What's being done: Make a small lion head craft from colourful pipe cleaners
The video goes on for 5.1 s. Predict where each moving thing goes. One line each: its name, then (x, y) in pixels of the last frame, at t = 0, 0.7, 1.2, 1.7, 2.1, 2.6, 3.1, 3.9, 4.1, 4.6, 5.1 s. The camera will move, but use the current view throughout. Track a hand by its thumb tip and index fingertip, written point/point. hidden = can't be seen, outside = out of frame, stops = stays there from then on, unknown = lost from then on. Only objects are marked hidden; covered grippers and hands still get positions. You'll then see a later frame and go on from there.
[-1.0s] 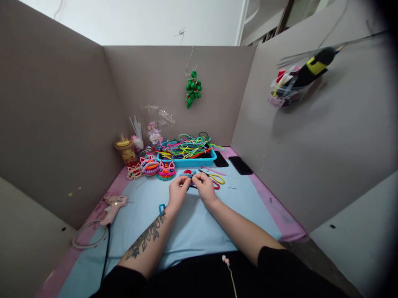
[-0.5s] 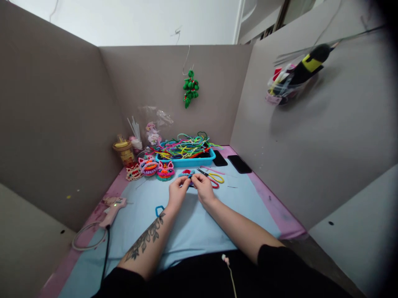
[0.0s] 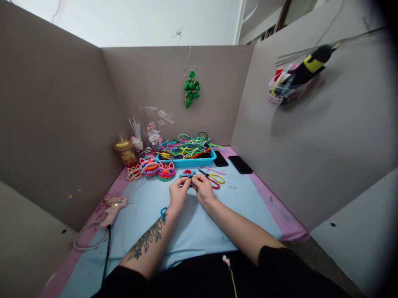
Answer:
left hand: (199, 183)/(199, 182) (197, 186)/(197, 188) (198, 188)/(198, 191) (197, 187)/(198, 187) (197, 188)/(198, 188) (196, 187)/(197, 188) stops

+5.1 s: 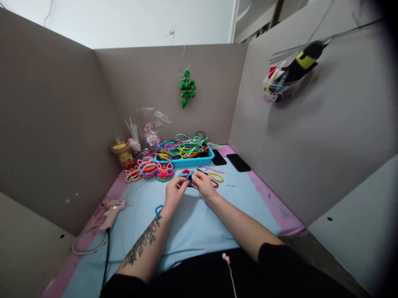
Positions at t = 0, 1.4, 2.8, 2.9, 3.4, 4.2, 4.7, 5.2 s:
right hand: (201, 177)/(203, 182) (201, 179)/(201, 183) (199, 182)/(199, 186) (199, 182)/(199, 186) (198, 185)/(196, 186) (201, 184)/(201, 187) (201, 181)/(202, 185) (200, 180)/(202, 184)

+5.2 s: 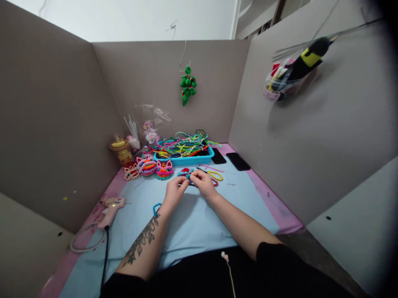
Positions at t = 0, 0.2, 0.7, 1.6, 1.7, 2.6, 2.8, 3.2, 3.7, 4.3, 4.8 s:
blue pipe cleaner: (188, 177) (188, 177) (189, 175) (188, 176) (188, 176) (189, 177) (189, 177) (189, 179) (188, 177) (190, 171) (203, 205)
left hand: (197, 184)/(198, 186) (197, 182)/(198, 185) (198, 180)/(199, 182) (195, 179)/(195, 183) (196, 179)/(195, 184) (198, 182)/(197, 186) (198, 183)/(197, 186) (199, 185)/(199, 188) (198, 184)/(197, 189) (205, 192)/(207, 189) (203, 183)/(199, 183)
right hand: (200, 179)/(201, 182) (200, 178)/(201, 181) (200, 176)/(201, 180) (202, 175)/(199, 177) (202, 175)/(199, 177) (200, 178)/(202, 182) (200, 178)/(201, 181) (199, 180)/(201, 184) (198, 179)/(200, 183) (207, 172)/(209, 175) (203, 182)/(203, 185)

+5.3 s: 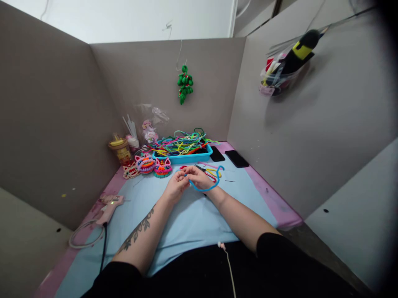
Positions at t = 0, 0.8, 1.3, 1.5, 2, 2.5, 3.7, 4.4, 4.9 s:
blue pipe cleaner: (203, 190) (199, 170) (196, 174) (197, 174) (199, 172) (199, 172) (200, 172) (192, 171) (170, 166)
left hand: (198, 180)/(195, 179) (198, 179)/(195, 175) (194, 176)/(191, 175) (194, 176)/(191, 174) (195, 176)/(193, 175) (195, 178)/(195, 180) (198, 180)/(197, 177) (193, 178)/(193, 175) (182, 171)/(180, 169)
right hand: (196, 179)/(196, 176) (199, 174)/(201, 176) (196, 177)/(199, 179) (196, 177)/(199, 178) (198, 175)/(199, 178) (198, 177)/(201, 179) (199, 179)/(200, 181) (214, 175)/(216, 173) (217, 176)/(221, 177)

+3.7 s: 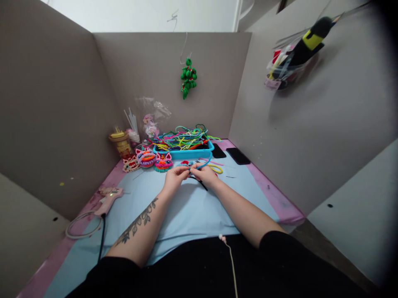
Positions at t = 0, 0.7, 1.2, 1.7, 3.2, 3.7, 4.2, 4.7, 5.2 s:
blue pipe cleaner: (201, 166) (193, 165) (171, 159) (168, 154) (178, 165) (176, 165) (177, 165) (187, 167) (188, 169)
scissors with red and yellow handles: (214, 169) (209, 169) (209, 167) hidden (190, 175) (188, 171) (212, 167) (216, 172) (216, 172)
left hand: (199, 174)/(198, 171) (194, 171)/(194, 169) (183, 164)/(181, 163) (178, 161)/(176, 160) (187, 169)/(185, 168) (183, 168)/(182, 167) (188, 168)/(186, 167) (195, 171)/(193, 169) (197, 172)/(195, 170)
right hand: (200, 172)/(201, 174) (215, 171)/(217, 169) (218, 172)/(222, 172) unknown

